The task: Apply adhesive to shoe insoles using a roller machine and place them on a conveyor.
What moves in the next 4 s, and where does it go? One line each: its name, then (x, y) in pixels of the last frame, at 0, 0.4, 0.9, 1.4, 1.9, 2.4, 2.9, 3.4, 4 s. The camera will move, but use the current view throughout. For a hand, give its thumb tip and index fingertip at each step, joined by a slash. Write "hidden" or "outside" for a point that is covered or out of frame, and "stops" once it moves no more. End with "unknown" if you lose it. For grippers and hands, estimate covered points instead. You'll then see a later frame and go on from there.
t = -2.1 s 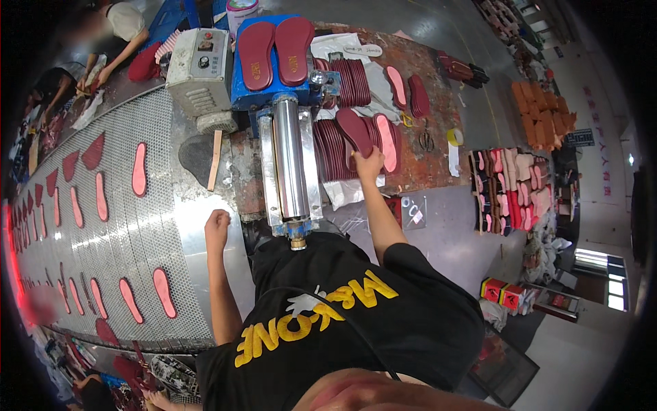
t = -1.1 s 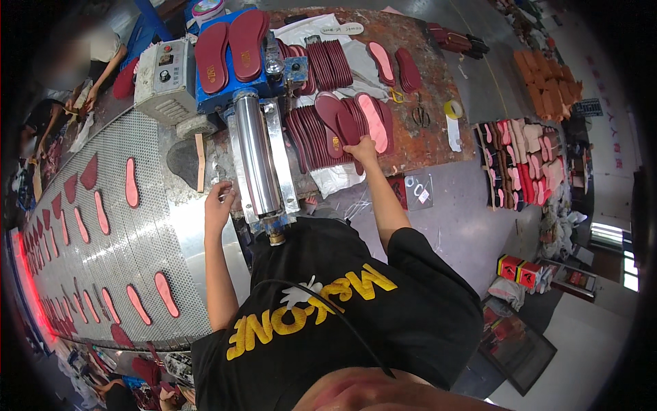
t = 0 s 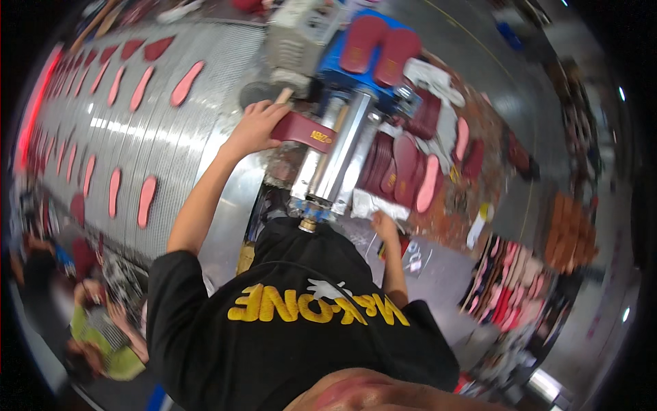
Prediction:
maroon insole with pink underside: (305, 132) (235, 177) (167, 217) (166, 214) (182, 210) (186, 211) (175, 214) stops
maroon insole with pink underside: (396, 57) (396, 57) (396, 57) (396, 57) (406, 57) (398, 57) (417, 44) (375, 168) (285, 133)
left hand: (278, 142)/(288, 108) (242, 192)/(244, 169) (177, 223)/(180, 217) (159, 206)/(153, 206) (181, 216)/(176, 212) (187, 214)/(182, 213) (220, 163)/(214, 152) (301, 155)/(304, 125) (254, 147)/(264, 117)
right hand: (374, 222)/(375, 217) (362, 247)/(360, 246) (358, 232)/(357, 232) (435, 117)/(440, 110) (393, 64)/(422, 67) (394, 62)/(427, 55) (436, 58)/(446, 53) (415, 169)/(409, 168) (347, 233)/(345, 234)

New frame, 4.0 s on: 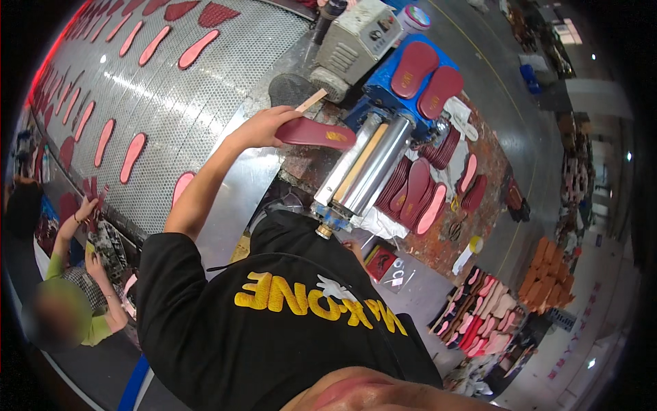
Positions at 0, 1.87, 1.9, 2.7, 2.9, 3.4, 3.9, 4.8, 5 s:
maroon insole with pink underside: (314, 134) (224, 53) stops
maroon insole with pink underside: (416, 188) (415, 185) (415, 185) (369, 164) (332, 136) (266, 157) (227, 184) (235, 175) (221, 172)
left hand: (283, 140)/(301, 113) (268, 169)/(269, 169) (270, 169)/(271, 168) (337, 165)/(362, 131) (316, 148)/(342, 119) (266, 166)/(272, 154) (235, 189)/(237, 185) (232, 192)/(224, 171) (216, 189)/(207, 171)
right hand: (344, 241)/(343, 241) (399, 206)/(412, 211) (399, 206)/(411, 211) (389, 202)/(402, 188) (360, 224)/(361, 220) (342, 234)/(345, 233) (340, 226)/(341, 227) (349, 233)/(350, 233) (348, 232)/(350, 232)

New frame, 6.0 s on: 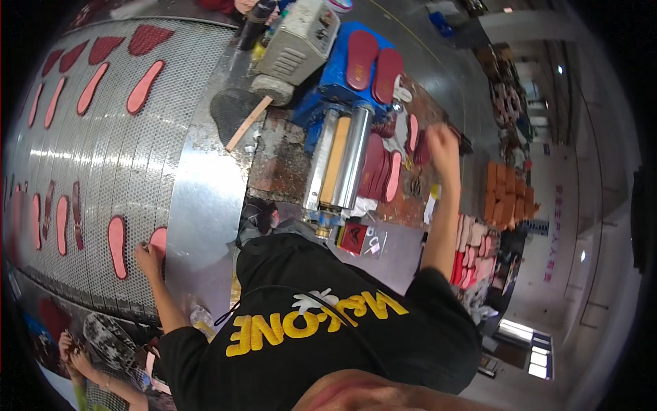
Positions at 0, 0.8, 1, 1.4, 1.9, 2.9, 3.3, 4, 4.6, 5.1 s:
maroon insole with pink underside: (157, 247) hidden hidden hidden hidden hidden (150, 250) (135, 250) (127, 242) (127, 242)
maroon insole with pink underside: (360, 59) (362, 54) (381, 72) (377, 179) (326, 157) (160, 120) (170, 80) stops
maroon insole with pink underside: (387, 75) (387, 75) (387, 75) (387, 75) (387, 75) (387, 75) (387, 75) (387, 75) (387, 75) (399, 69)
left hand: (151, 244)/(145, 244) (160, 245)/(157, 247) (172, 205)/(169, 201) (290, 162)/(293, 141) (276, 159)/(307, 132) (143, 137)/(152, 134) (170, 144)/(168, 143) (150, 243)/(139, 247) (196, 213)/(194, 216) (215, 220)/(208, 218)
right hand: (431, 134)/(429, 136) (356, 69)/(380, 57) (407, 80)/(411, 74) (406, 181)/(406, 178) (355, 202)/(345, 205) (330, 249)/(329, 253) (337, 248)/(336, 252) (327, 235)/(324, 237) (402, 116)/(407, 109) (399, 82)/(415, 77)

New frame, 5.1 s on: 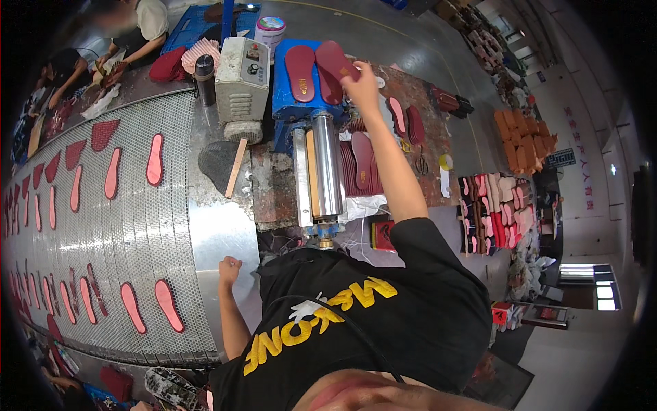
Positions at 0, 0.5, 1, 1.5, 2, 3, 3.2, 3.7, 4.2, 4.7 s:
maroon insole with pink underside: (338, 64) (366, 170) (289, 173) (184, 204) (175, 174) (174, 156) stops
maroon insole with pink underside: (361, 159) (361, 159) (361, 159) (361, 159) (361, 159) (367, 155) (368, 153) (382, 159) (315, 162) (234, 230)
left hand: (239, 262)/(233, 262) (262, 218)/(254, 197) (266, 193)/(267, 155) (178, 222)/(189, 223) (165, 190)/(169, 191) (187, 203)/(185, 205) (220, 234)/(221, 234) (266, 189)/(262, 174) (284, 185)/(282, 148) (241, 239)/(231, 222)
right hand: (342, 76)/(356, 63) (402, 162)/(395, 161) (349, 203)/(344, 209) (356, 248)/(354, 249) (353, 264)/(351, 264) (360, 183)/(373, 179) (353, 176)/(372, 171) (384, 181)/(386, 161) (360, 198)/(360, 186) (354, 239)/(349, 235)

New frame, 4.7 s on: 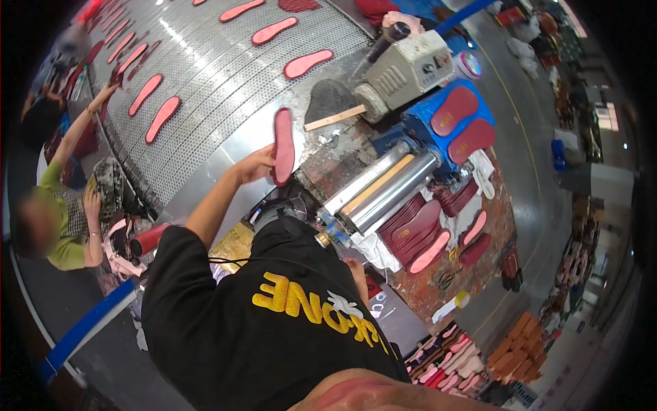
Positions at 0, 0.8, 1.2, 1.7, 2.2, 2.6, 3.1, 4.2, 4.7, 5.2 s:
maroon insole with pink underside: (282, 146) (180, 131) stops
maroon insole with pink underside: (471, 141) (471, 141) (471, 141) (473, 141) (504, 145) (414, 243) (370, 184) (279, 82) (312, 75) hidden
left hand: (277, 161)/(287, 144) (238, 174)/(242, 178) (259, 167)/(258, 175) (262, 175)/(254, 173) (265, 180)/(257, 172) (294, 164)/(298, 151) (335, 173)/(374, 157) (267, 75)/(269, 82) (304, 78)/(298, 72) (311, 83)/(303, 79)
right hand: (344, 265)/(344, 258) (342, 264)/(340, 259) (350, 262)/(349, 264) (480, 150)/(493, 159) (503, 159)/(504, 157) (427, 256)/(426, 253) (404, 236)/(397, 234) (321, 287)/(319, 286) (317, 291)/(314, 292) (310, 290)/(308, 292)

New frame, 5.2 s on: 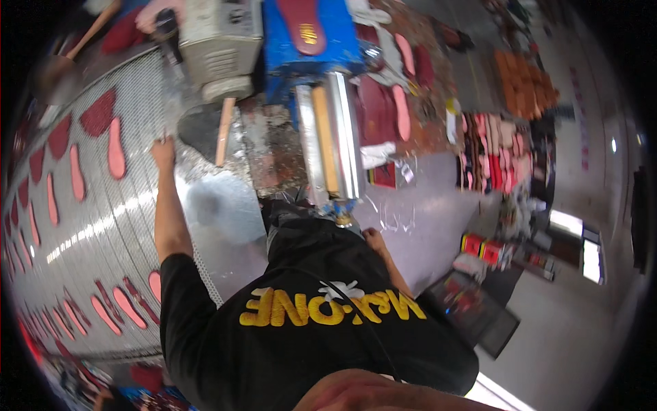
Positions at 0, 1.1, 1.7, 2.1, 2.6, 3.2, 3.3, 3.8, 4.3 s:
maroon insole with pink underside: (374, 108) (395, 114) (327, 144) (248, 175) (213, 273) (198, 292) stops
maroon insole with pink underside: (401, 112) (401, 112) (401, 112) (401, 112) (401, 112) (401, 112) (401, 112) (400, 108) (389, 101)
left hand: (170, 135)/(162, 140) (257, 194)/(255, 190) (299, 169)/(296, 127) (259, 198)/(247, 170) (210, 269)/(207, 262) (237, 253)/(239, 254) (233, 254)/(236, 257) (234, 249)/(235, 251) (246, 246)/(247, 247)
right hand: (364, 231)/(363, 233) (398, 142)/(403, 125) (363, 161)/(362, 138) (354, 189)/(351, 189) (353, 182)/(350, 183) (353, 191)/(353, 192) (351, 190)/(353, 190) (395, 127)/(411, 121) (390, 118)/(390, 115)

